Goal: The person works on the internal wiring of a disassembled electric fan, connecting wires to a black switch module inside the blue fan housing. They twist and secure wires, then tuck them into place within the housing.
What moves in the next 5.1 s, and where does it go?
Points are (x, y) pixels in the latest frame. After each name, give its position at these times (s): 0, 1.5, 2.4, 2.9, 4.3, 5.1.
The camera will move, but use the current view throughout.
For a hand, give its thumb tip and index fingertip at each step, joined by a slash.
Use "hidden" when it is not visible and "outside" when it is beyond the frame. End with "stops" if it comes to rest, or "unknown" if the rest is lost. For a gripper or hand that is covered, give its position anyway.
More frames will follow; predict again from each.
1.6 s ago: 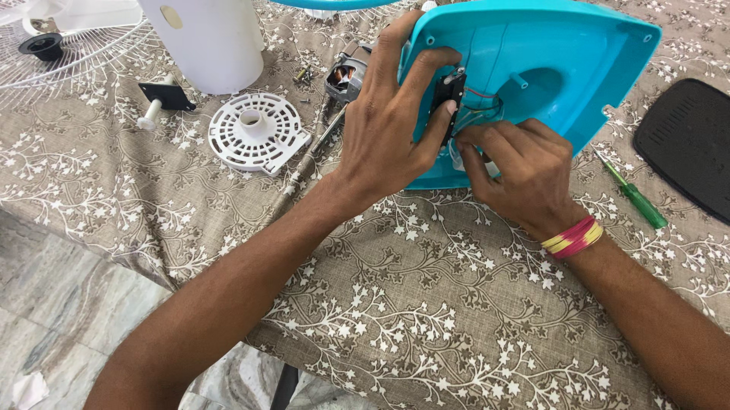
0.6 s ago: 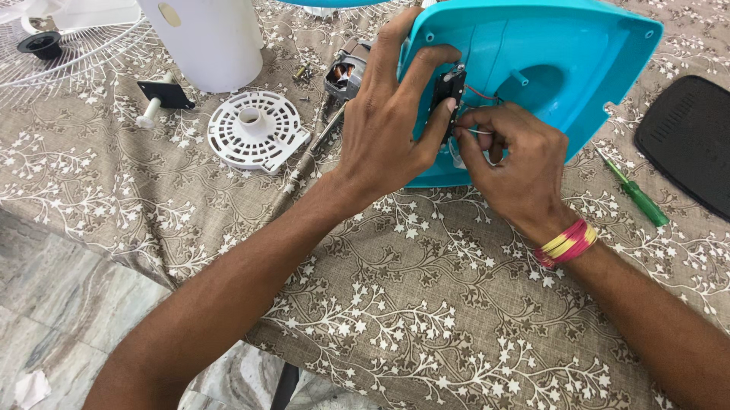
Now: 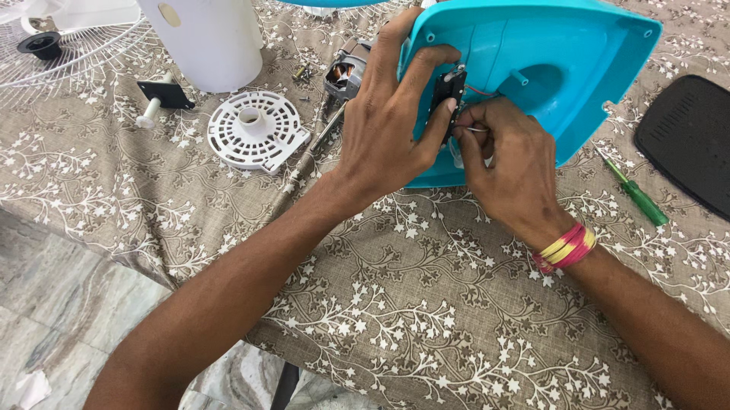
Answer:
blue plastic fan base housing: (528, 82) (531, 83) (534, 89) (553, 89) (554, 73) (551, 72)
green-handled screwdriver: (632, 189) (632, 189) (631, 183) (650, 179) (514, 160) (524, 165)
white cylindrical capacitor with wires: (479, 158) (489, 161) (500, 158) (518, 156) (533, 144) (532, 141)
left hand: (446, 102)/(449, 60) (447, 102)/(453, 60) (466, 143)/(436, 50) (467, 149)/(454, 78) (492, 143)/(470, 94) (491, 138)/(465, 89)
right hand: (460, 132)/(466, 124) (470, 131)/(474, 126) (605, 199)/(639, 173) (661, 195)/(665, 179) (525, 181)/(519, 161) (532, 168)/(518, 162)

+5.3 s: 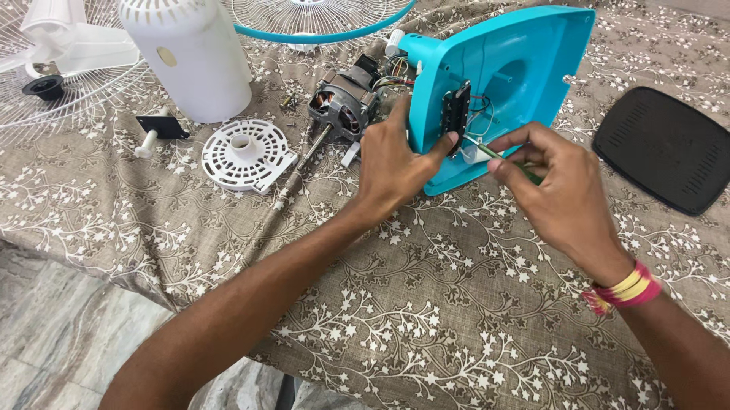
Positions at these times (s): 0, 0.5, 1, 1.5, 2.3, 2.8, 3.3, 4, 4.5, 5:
blue plastic fan base housing: (497, 91) (497, 93) (496, 94) (492, 105) (472, 99) stops
green-handled screwdriver: (504, 162) (510, 149) (526, 145) (536, 198) hidden hidden hidden (530, 226) stops
white cylindrical capacitor with wires: (479, 154) (482, 153) (484, 153) (474, 162) (448, 165) (464, 162) (461, 165) (497, 141) stops
left hand: (452, 138)/(424, 103) (453, 127)/(428, 91) (452, 129)/(431, 92) (436, 123)/(411, 75) (431, 131)/(426, 121) (446, 178)/(445, 151) (447, 176)/(452, 148) (443, 169)/(457, 146) (440, 167)/(454, 145) (448, 170)/(458, 143)
right hand: (494, 163)/(500, 150) (504, 148)/(502, 141) (521, 142)/(517, 134) (509, 215)/(500, 197) (455, 187)/(459, 153) (462, 175)/(472, 150) (458, 181)/(474, 145) (513, 131)/(485, 126) stops

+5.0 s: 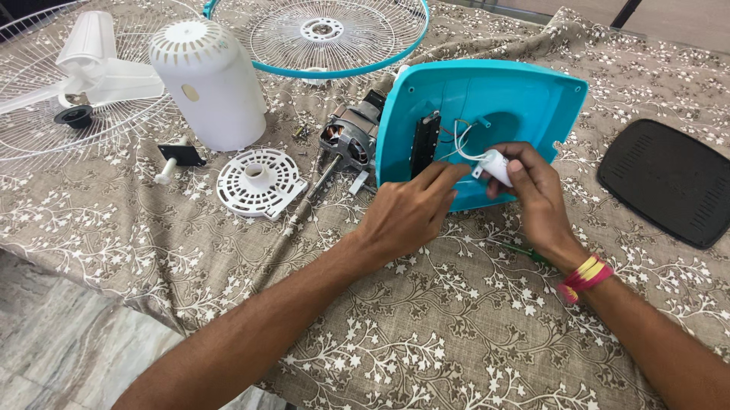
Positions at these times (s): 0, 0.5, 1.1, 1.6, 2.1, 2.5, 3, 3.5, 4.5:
white cylindrical capacitor with wires: (497, 167) (467, 202) (477, 222) (467, 208) (455, 192) (456, 198) (467, 183) stops
left hand: (453, 195)/(462, 170) (447, 206)/(462, 168) (431, 226)/(432, 225) (468, 240)/(469, 214) (463, 232)/(468, 192) (461, 244)/(466, 189) (470, 226)/(482, 182) (469, 236)/(477, 187) (464, 207)/(471, 167)
right hand: (512, 157)/(489, 153) (469, 196)/(466, 178) (430, 205)/(431, 196) (311, 155)/(301, 150) (290, 147)/(284, 142) (302, 169)/(289, 163) (310, 155)/(301, 158) (298, 170)/(297, 164) (295, 187)/(286, 177)

